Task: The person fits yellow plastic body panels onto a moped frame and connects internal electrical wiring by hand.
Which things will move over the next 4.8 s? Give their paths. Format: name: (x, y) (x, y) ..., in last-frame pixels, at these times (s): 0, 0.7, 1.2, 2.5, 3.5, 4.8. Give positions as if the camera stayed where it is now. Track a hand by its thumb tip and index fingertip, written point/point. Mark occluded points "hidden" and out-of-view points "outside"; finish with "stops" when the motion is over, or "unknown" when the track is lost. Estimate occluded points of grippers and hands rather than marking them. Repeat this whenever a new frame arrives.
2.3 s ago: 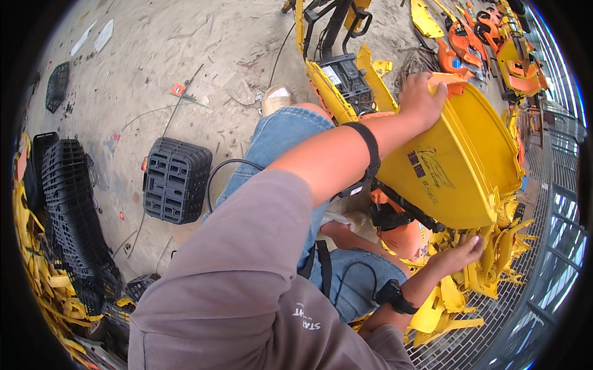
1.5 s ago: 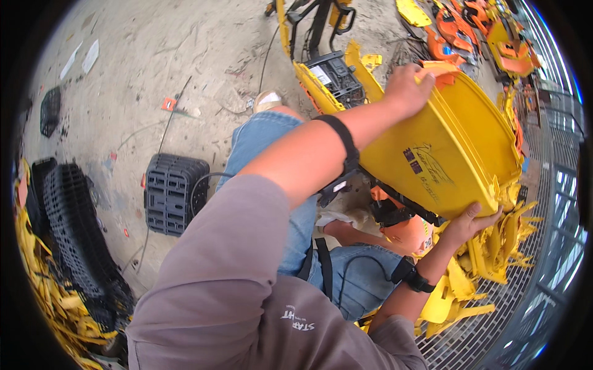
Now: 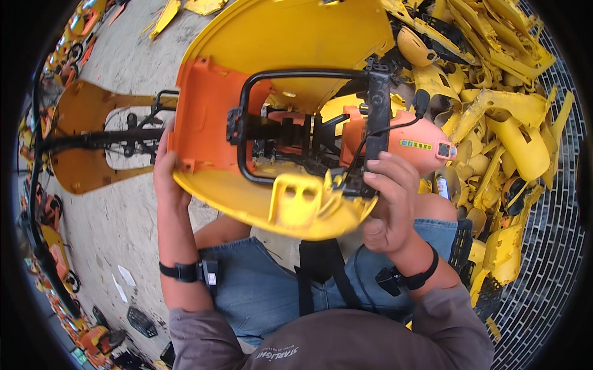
yellow U-shaped body panel with orange centre: (218, 120) (216, 119) (212, 119) (206, 124) (213, 128) (212, 121)
left hand: (177, 152)/(179, 117) (177, 159)/(177, 119) (181, 160)/(181, 121) (177, 173)/(173, 134) (180, 172)/(179, 134) (180, 151)/(187, 115)
right hand: (363, 219)/(369, 175) (408, 110)/(422, 91) (344, 66)/(342, 58) (325, 49)/(329, 40) (336, 88)/(334, 85) (322, 78)/(319, 66)

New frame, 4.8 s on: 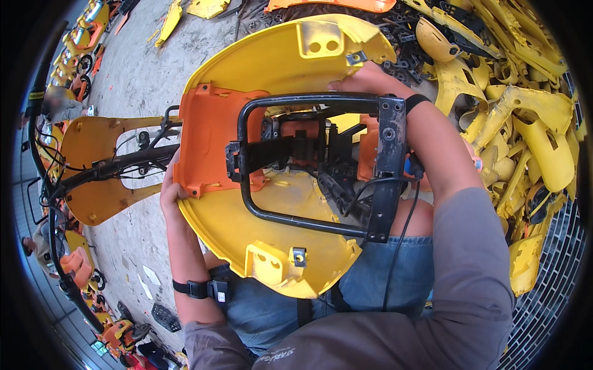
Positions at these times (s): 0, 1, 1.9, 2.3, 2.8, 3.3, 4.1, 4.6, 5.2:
yellow U-shaped body panel with orange centre: (215, 148) (219, 147) (221, 141) (219, 152) (226, 154) (225, 152) (219, 149) (220, 147) (214, 152)
left hand: (184, 186)/(189, 143) (190, 173)/(198, 136) (182, 172)/(187, 141) (186, 184)/(191, 144) (250, 289)/(237, 234) (264, 281)/(235, 245) (260, 278)/(232, 243) (288, 279)/(253, 250) (303, 280)/(273, 259)
right hand: (333, 87)/(330, 72) (426, 192)/(426, 183) (327, 225)/(328, 206) (331, 218)/(330, 211) (335, 213)/(335, 201) (317, 227)/(315, 206) (330, 220)/(326, 209) (334, 225)/(329, 213) (338, 227)/(332, 214)

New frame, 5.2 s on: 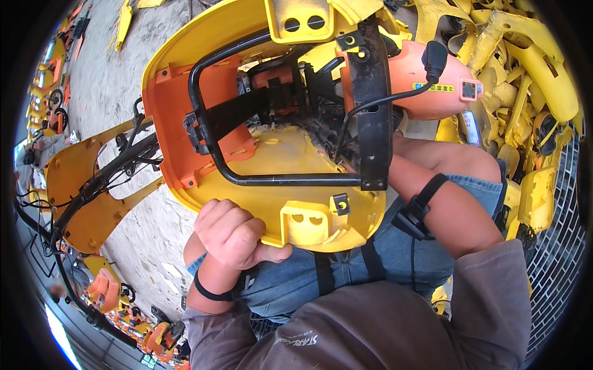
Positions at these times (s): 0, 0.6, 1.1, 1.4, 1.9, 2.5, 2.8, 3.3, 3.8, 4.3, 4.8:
yellow U-shaped body panel with orange centre: (180, 128) (187, 124) (186, 123) (190, 125) (189, 120) (187, 127) (188, 129) (185, 132) (186, 135) (184, 136) (183, 141)
left hand: (298, 244)/(258, 227) (297, 228)/(251, 222) (307, 220)/(279, 210) (303, 216)/(277, 208) (293, 224)/(268, 216) (314, 228)/(291, 220) (296, 218)/(293, 214) (299, 208)/(292, 205) (312, 213)/(295, 205) (315, 208)/(290, 205) (315, 207)/(289, 205)
right hand: (337, 173)/(328, 160) (345, 178)/(335, 163) (346, 174)/(335, 158) (356, 180)/(345, 162) (340, 174)/(330, 153) (351, 163)/(336, 146) (357, 166)/(343, 151) (395, 133)/(385, 113) (358, 98)/(352, 91) (366, 117)/(351, 91) (383, 166)/(360, 87)

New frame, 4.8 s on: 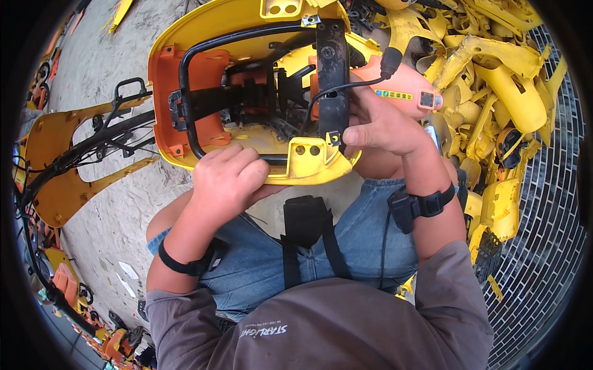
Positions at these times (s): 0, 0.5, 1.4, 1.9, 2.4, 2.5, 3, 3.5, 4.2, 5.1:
right hand: (342, 136)/(326, 82) (338, 146)/(327, 84) (331, 139)/(332, 81) (345, 185)/(337, 128) (343, 183)/(337, 128) (346, 172)/(345, 124) (341, 44)/(360, 22) (323, 39)/(349, 12) (312, 35)/(333, 37) (312, 30)/(331, 25)

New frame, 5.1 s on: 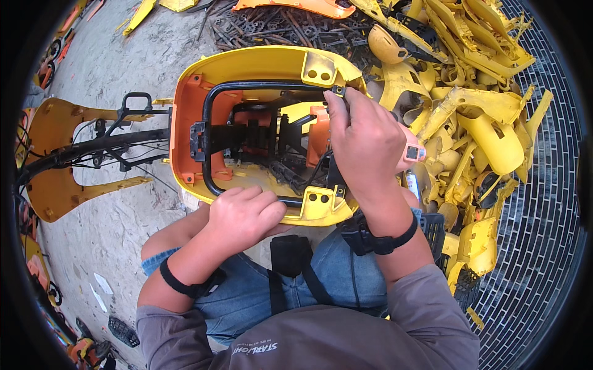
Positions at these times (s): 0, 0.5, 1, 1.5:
left hand: (282, 227)/(272, 214) (282, 227)/(273, 214) (282, 228)/(270, 217) (289, 236)/(276, 226)
right hand: (332, 97)/(348, 95) (331, 91)/(349, 88) (348, 103)/(377, 86) (371, 81)/(367, 74)

